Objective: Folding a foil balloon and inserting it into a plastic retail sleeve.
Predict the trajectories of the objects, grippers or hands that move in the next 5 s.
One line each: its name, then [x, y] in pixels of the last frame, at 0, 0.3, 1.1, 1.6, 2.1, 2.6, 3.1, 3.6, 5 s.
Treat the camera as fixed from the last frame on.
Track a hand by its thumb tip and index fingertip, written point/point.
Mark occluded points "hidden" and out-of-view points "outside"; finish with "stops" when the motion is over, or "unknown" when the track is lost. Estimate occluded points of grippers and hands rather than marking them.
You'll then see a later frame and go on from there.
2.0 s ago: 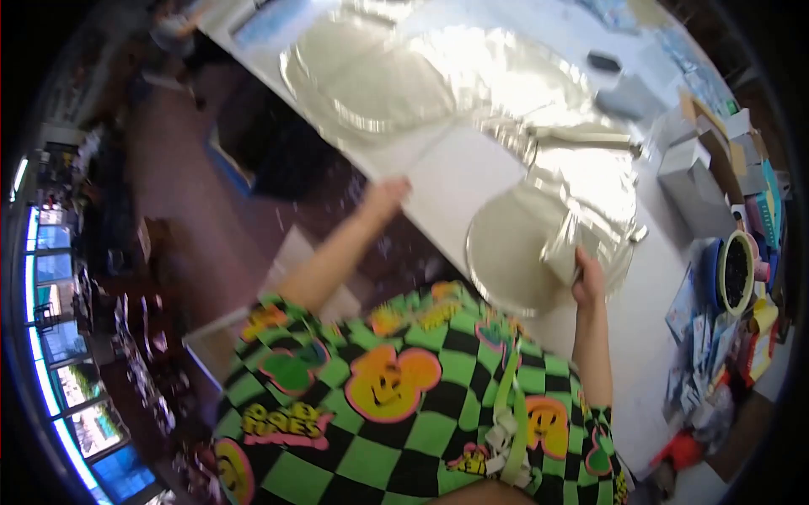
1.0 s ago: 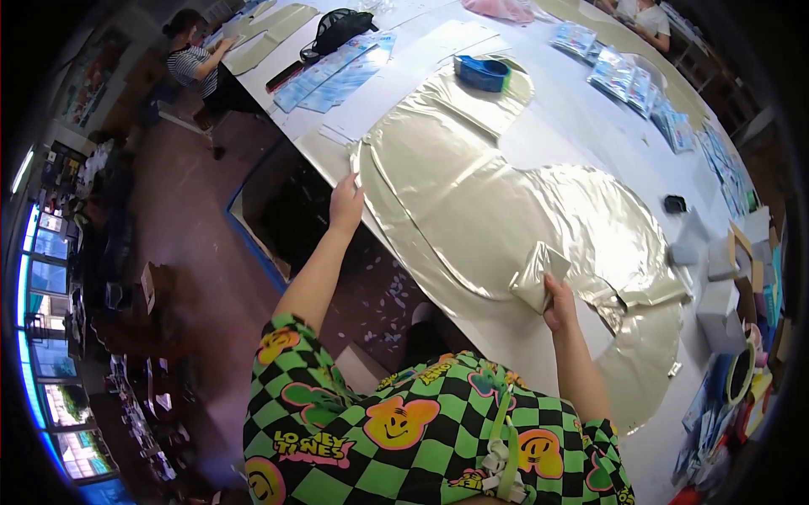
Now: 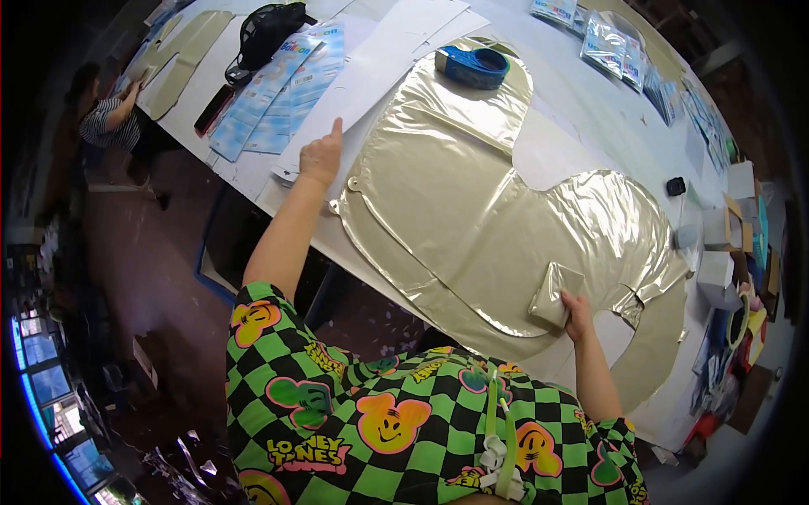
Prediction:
small folded gold foil balloon: [556, 294] [556, 294] [566, 315] [633, 394] [635, 400] [678, 390] [683, 343] [678, 343] [668, 342]
blue and white balloon packaging card: [358, 83] [327, 68] [408, 192] [667, 306] [664, 322] [690, 327] [683, 319] stops
left hand: [327, 150]/[334, 123] [310, 126]/[317, 102] [414, 160]/[415, 154] [632, 342]/[637, 335] [637, 351]/[636, 349] [675, 346]/[677, 335] [659, 334]/[667, 325] [665, 328]/[674, 317] [635, 341]/[648, 317]
right hand: [563, 292]/[559, 288] [562, 292]/[558, 287] [560, 308]/[554, 302] [628, 386]/[625, 379] [630, 400]/[630, 394] [673, 385]/[671, 378] [676, 327]/[671, 321] [667, 326]/[664, 321] [644, 331]/[661, 318]

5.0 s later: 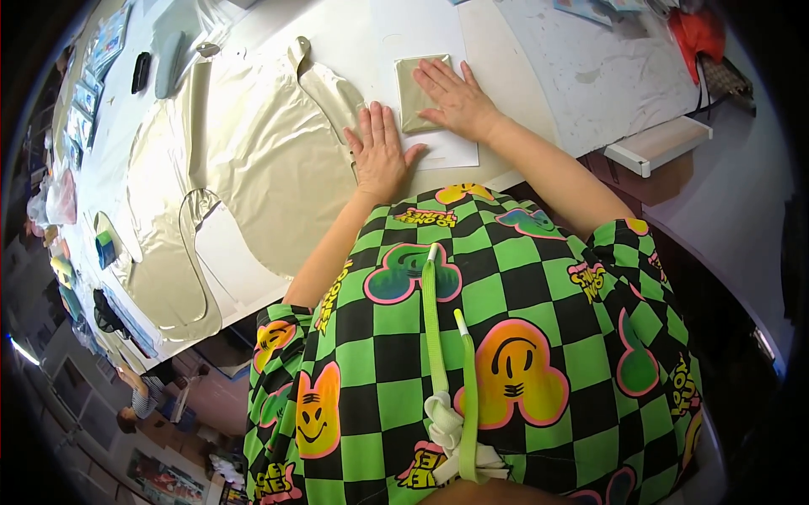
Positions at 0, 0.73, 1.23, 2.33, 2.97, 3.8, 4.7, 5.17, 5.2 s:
blue and white balloon packaging card: [417, 33] [417, 33] [417, 33] [399, 54] [385, 64] [389, 159] [388, 160] [383, 153] [382, 154]
left hand: [420, 141]/[383, 107] [411, 121]/[412, 91] [408, 128]/[409, 97] [410, 145]/[412, 114] [395, 152]/[398, 125] [365, 141]/[393, 123] [390, 159]/[393, 133] [385, 165]/[387, 138] [386, 166]/[388, 139]
right hand: [423, 113]/[418, 71] [434, 27]/[455, 22] [413, 32]/[431, 20] [368, 5]/outside outside [426, 146]/[402, 136] [410, 117]/[406, 91] [386, 100]/[392, 85] [385, 101]/[391, 89]

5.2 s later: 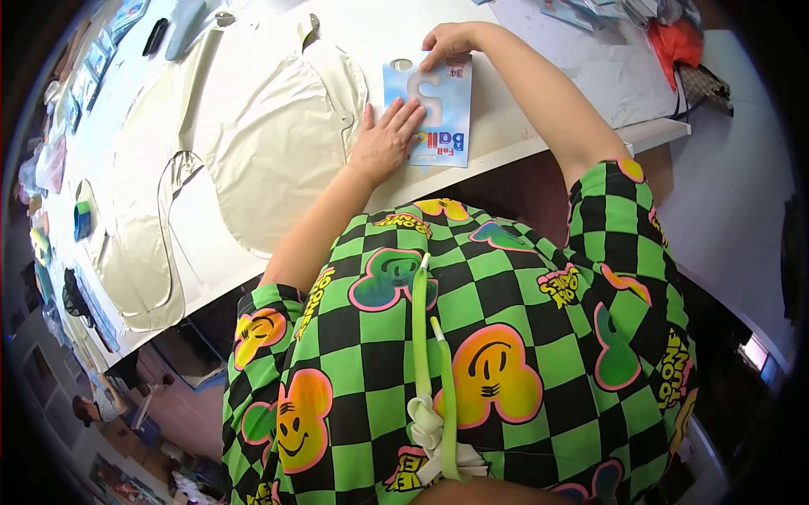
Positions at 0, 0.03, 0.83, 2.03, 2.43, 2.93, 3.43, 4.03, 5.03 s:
blue and white balloon packaging card: [429, 111] [428, 111] [436, 94] [487, 92] [421, 155] [385, 149] [341, 156] [396, 133] [435, 137]
left hand: [416, 136]/[422, 108] [417, 137]/[423, 109] [333, 116]/[326, 98] [430, 139]/[446, 146] [399, 145]/[402, 141] [366, 170]/[361, 146] [315, 175]/[308, 150] [371, 139]/[373, 121] [237, 70]/[234, 61]
right hand: [425, 71]/[430, 59] [424, 71]/[429, 63] [465, 63]/[459, 62] [524, 103]/[521, 94] [465, 174]/[452, 164] [426, 149]/[416, 137] [367, 150]/[358, 138] [419, 125]/[414, 121] [449, 127]/[446, 124]

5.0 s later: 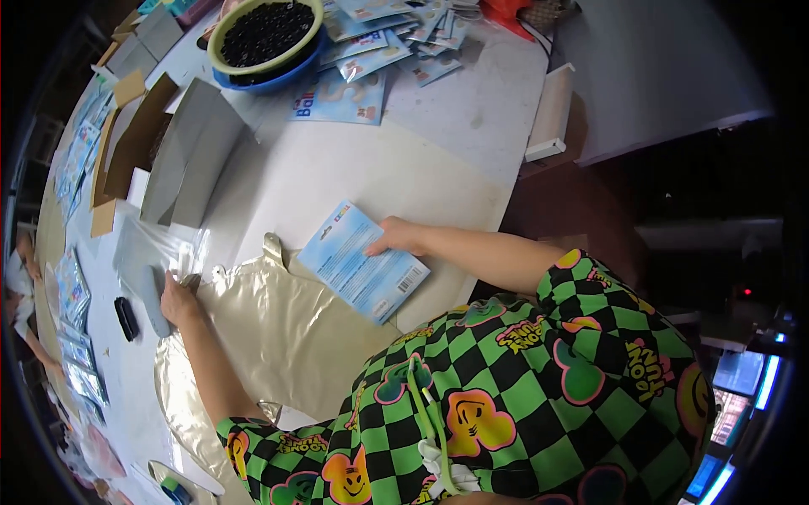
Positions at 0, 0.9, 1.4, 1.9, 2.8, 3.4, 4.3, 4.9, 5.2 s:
blue and white balloon packaging card: [363, 263] [357, 275] [358, 274] [360, 272] [486, 145] [483, 142] [477, 151] [480, 200] [472, 210]
clear plastic sleeve: [154, 252] [150, 274] [152, 267] [147, 266] [366, 235] [351, 227] [402, 235] [405, 233] [405, 221]
left hand: [180, 285]/[172, 276] [172, 289]/[173, 281] [175, 271]/[170, 269] [149, 271]/[146, 267] [331, 228]/[328, 224] [324, 235]/[318, 223] [421, 242]/[405, 226] [400, 234]/[388, 219] [414, 224]/[404, 211]
right hand: [368, 253]/[364, 248] [361, 268]/[358, 261] unknown

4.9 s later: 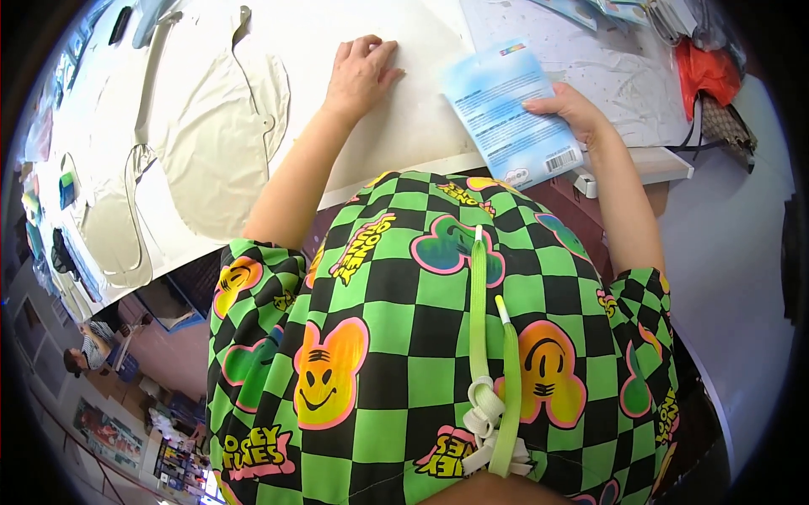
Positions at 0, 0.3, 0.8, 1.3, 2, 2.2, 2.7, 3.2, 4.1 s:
blue and white balloon packaging card: [511, 114] [495, 117] [488, 128] [497, 128] [494, 121] [490, 126] [487, 128] [477, 123] [455, 120]
clear plastic sleeve: [398, 69] [410, 59] [431, 44] [434, 43] [441, 43] [446, 43] [443, 36] [428, 28] [408, 31]
left hand: [394, 67]/[395, 43] [419, 70]/[420, 50] [424, 51]/[423, 47] [428, 54]/[425, 50] [433, 53]/[427, 50] [437, 60]/[433, 57] [456, 58]/[455, 52] [455, 44]/[449, 40] [428, 45]/[424, 43]
right hand: [528, 105]/[516, 99] [506, 106]/[501, 101] [504, 119]/[489, 113] [510, 121]/[500, 114] [505, 113]/[500, 106] [497, 117]/[493, 110] [492, 115]/[487, 110] [481, 112]/[478, 104] [460, 109]/[455, 105]

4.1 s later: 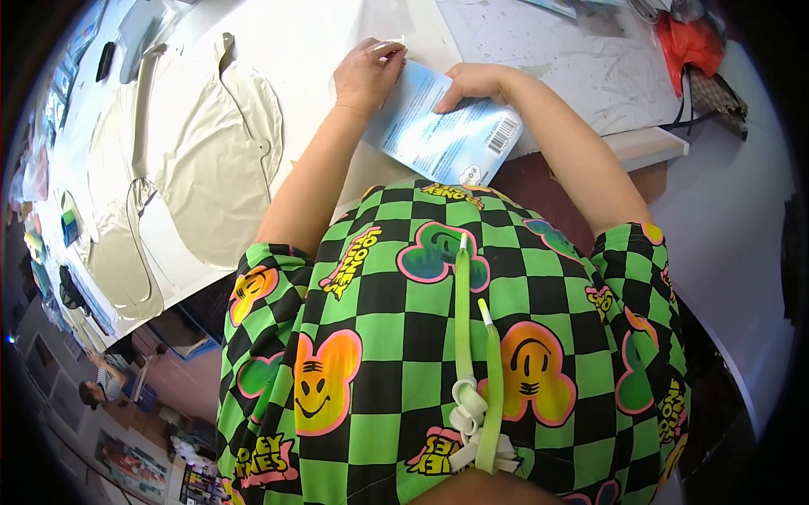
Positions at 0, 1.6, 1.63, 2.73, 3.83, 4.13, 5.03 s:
blue and white balloon packaging card: [437, 124] [416, 124] [415, 124] [421, 119] [412, 125] [416, 124] [442, 116]
clear plastic sleeve: [382, 43] [330, 61] [329, 62] [322, 95] [295, 122] [282, 124] [319, 97]
left hand: [403, 54]/[399, 53] [365, 55]/[362, 56] [365, 55]/[362, 56] [356, 65]/[357, 65] [320, 106]/[313, 91] [318, 102]/[305, 92] [356, 89]/[345, 80]
right hand: [441, 112]/[436, 109] [413, 110]/[408, 101] [413, 109]/[408, 101] [414, 101]/[408, 94] [401, 103]/[401, 99] [407, 106]/[405, 96] [442, 95]/[440, 90]

